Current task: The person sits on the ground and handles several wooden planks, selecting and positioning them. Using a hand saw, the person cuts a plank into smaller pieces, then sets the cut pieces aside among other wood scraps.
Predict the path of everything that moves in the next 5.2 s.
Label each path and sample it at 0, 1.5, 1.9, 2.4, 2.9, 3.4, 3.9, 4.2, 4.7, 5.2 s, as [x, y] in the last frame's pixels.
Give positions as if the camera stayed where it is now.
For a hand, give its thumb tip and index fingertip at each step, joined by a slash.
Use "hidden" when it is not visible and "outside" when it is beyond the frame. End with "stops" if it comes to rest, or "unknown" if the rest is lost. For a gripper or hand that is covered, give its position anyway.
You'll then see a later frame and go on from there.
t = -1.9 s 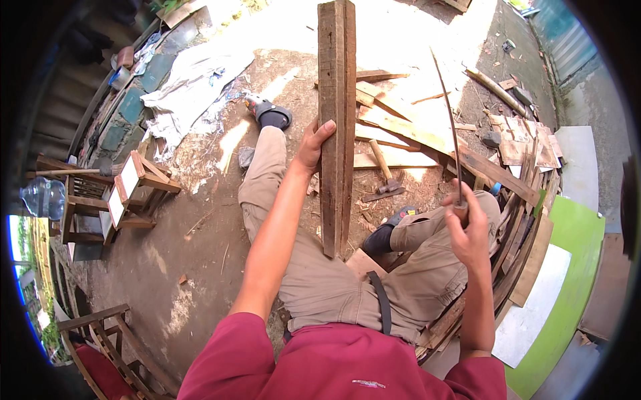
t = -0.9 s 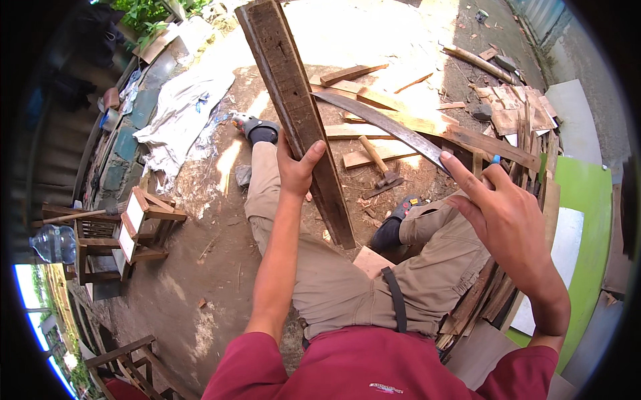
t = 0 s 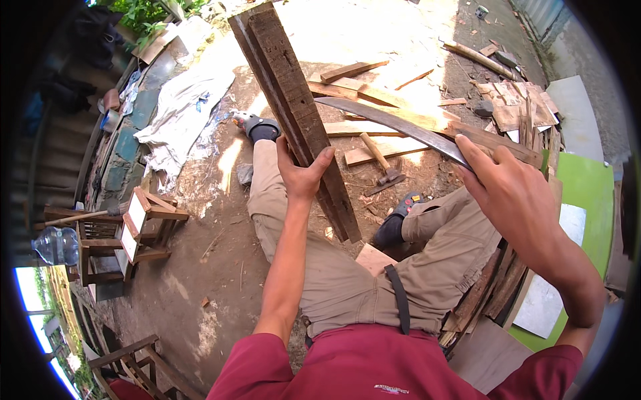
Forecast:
wide plank with two white stripes: [293, 130] [304, 127] [327, 119] [298, 96] hidden [509, 111] [450, 138] [447, 160] [440, 129] [436, 134]
thin brown wooden slat: [306, 120] hidden [350, 127] [338, 89] [570, 198] [499, 273] [499, 233] hidden hidden hidden
machete with wooden handle: [421, 135] [482, 119] [447, 228] [443, 228] stops
long pale wooden plank: [446, 127] [446, 127] [446, 127] [446, 127] [446, 127] [446, 127] [446, 127] [446, 127] [482, 141] [484, 139]
left hand: [333, 150]/[303, 133] [329, 148]/[309, 129] [358, 161]/[331, 136] [367, 152]/[305, 103] unknown
right hand: [470, 174]/[468, 141] [500, 147]/[516, 156] [445, 239]/[454, 241] [361, 232]/[399, 165] [510, 230]/[527, 191] [493, 267]/[497, 268] [482, 209]/[497, 198] [491, 155]/[500, 135] [472, 167]/[486, 154] [455, 158]/[470, 148]

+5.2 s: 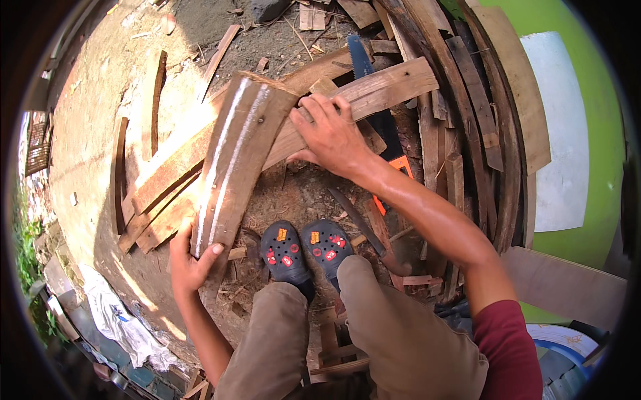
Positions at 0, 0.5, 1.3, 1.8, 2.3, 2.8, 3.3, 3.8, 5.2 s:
wide plank with two white stripes: [228, 175] [248, 183] [254, 188] [250, 191] [290, 202] [306, 126] [314, 125] [307, 119] [305, 115]
hand saw with orange handle: [387, 135] [387, 135] [387, 135] [387, 135] [387, 135] [382, 138] [386, 139] [385, 140] [420, 207]
long pale wooden plank: [283, 140] [214, 197] stops
short pale wooden stick: [356, 118] [354, 121] [369, 195] outside hidden hidden hidden hidden hidden
left hand: [220, 244]/[201, 218] [244, 243]/[227, 222] [247, 245]/[232, 225] [247, 247]/[232, 227] [274, 242]/[256, 218] [330, 108]/[307, 90] [323, 143]/[317, 103] [332, 137]/[313, 99] [333, 128]/[313, 92]
right hand: [293, 154]/[297, 112] [374, 152]/[381, 142] [388, 195]/[400, 206] [500, 39]/[483, 30] [374, 197]/[386, 176] [371, 203]/[388, 180] [376, 208]/[388, 185] [381, 212]/[384, 202] [456, 270]/[457, 274]

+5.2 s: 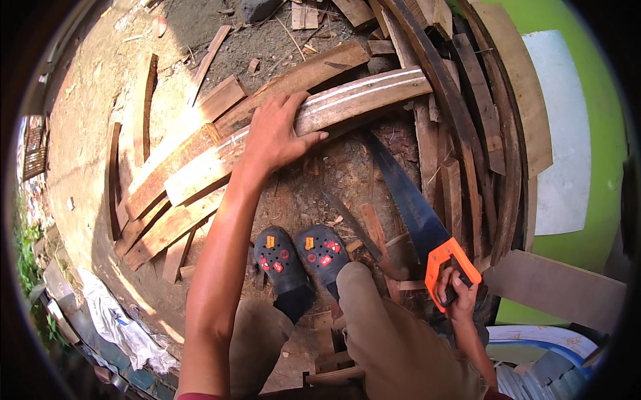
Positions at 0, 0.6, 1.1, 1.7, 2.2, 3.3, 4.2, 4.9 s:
wide plank with two white stripes: [295, 119] [294, 128] [292, 124] [294, 126] [289, 124] [284, 128] stops
thin brown wooden slat: hidden hidden hidden hidden hidden [451, 204] [304, 214] [283, 196]
hand saw with orange handle: [417, 215] [387, 142] [364, 126] [378, 184] [400, 242] [363, 235] stops
left hand: [326, 132]/[304, 94] [337, 113]/[304, 106] [330, 105]/[298, 105] [323, 99]/[299, 107] [276, 106]/[275, 87] [242, 246]/[239, 230] [250, 188]/[269, 185] [151, 217]/[167, 198]
right hand: [454, 278]/[455, 281] [413, 216]/[413, 225] [380, 196]/[380, 199] [395, 263]/[397, 261] [414, 293]/[419, 286] [445, 218]/[452, 216] [321, 221]/[323, 181] [417, 180]/[432, 156]

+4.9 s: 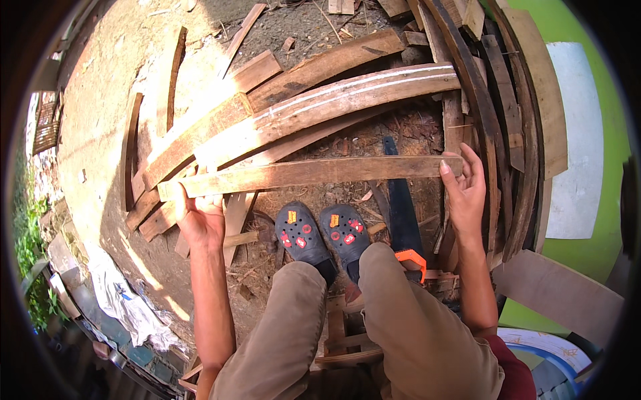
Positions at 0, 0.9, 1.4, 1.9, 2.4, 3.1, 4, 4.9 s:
thin brown wooden slat: [312, 171] [300, 181] [300, 178] [260, 149] [367, 142] [326, 110] [324, 120] [322, 103]
left hand: [173, 185]/[191, 167] [160, 203]/[178, 175] [163, 199]/[182, 169] [237, 150]/[226, 139] [324, 186]/[323, 135] [230, 161]/[216, 140] [197, 177]/[197, 167] [194, 168]/[193, 160]
right hand: [446, 167]/[460, 145] [447, 164]/[445, 151] [452, 168]/[450, 157] [384, 230]/[385, 215] [402, 117]/[389, 111] [413, 90]/[394, 105] [446, 101]/[454, 98] [437, 93]/[459, 89]

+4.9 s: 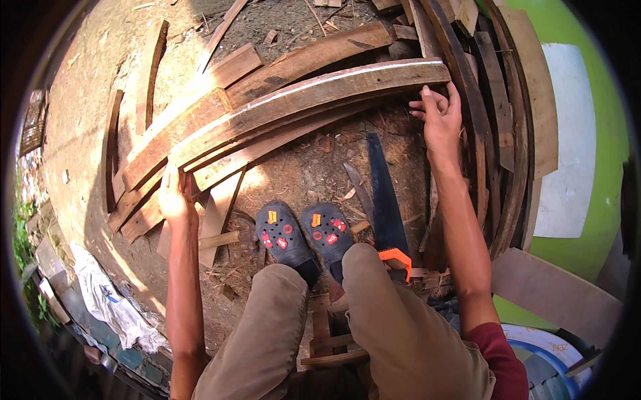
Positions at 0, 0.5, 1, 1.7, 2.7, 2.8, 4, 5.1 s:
left hand: [172, 168]/[171, 159] [170, 169]/[173, 162] [170, 167]/[173, 159] [176, 181]/[174, 169] [171, 173]/[173, 166] [172, 173]/[172, 165] [172, 173]/[174, 170] [166, 166]/[169, 167]

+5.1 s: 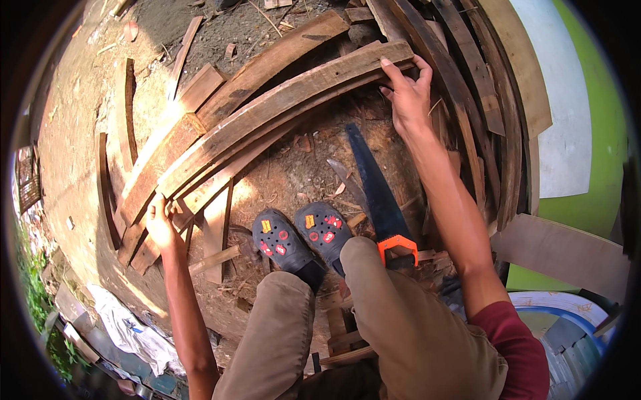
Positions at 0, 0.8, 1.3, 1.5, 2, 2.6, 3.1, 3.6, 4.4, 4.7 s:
thin brown wooden slat: [275, 100] [280, 98] [276, 93] [276, 93] [275, 92] [275, 97] [273, 97] [272, 98] [250, 93] [154, 137]
hand saw with orange handle: [382, 200] [382, 200] [381, 201] [380, 200] [389, 205] [423, 212] [418, 208] [414, 211] [421, 227] [427, 198]
left hand: [158, 196]/[162, 196] [295, 123]/[272, 93] [293, 120]/[271, 92] [295, 120]/[269, 92] [295, 116]/[271, 88] [295, 121]/[273, 93] [296, 120]/[273, 91] [296, 119]/[272, 90] [283, 98]/[250, 90] [167, 147]/[141, 146]
right hand: [383, 62]/[409, 57] [385, 88]/[414, 77] [407, 259]/[406, 246] [403, 271]/[400, 257] [409, 288]/[410, 270] [450, 314]/[456, 301] [440, 309]/[448, 295] [435, 302]/[442, 295] [455, 296]/[450, 303] [462, 283]/[457, 292]

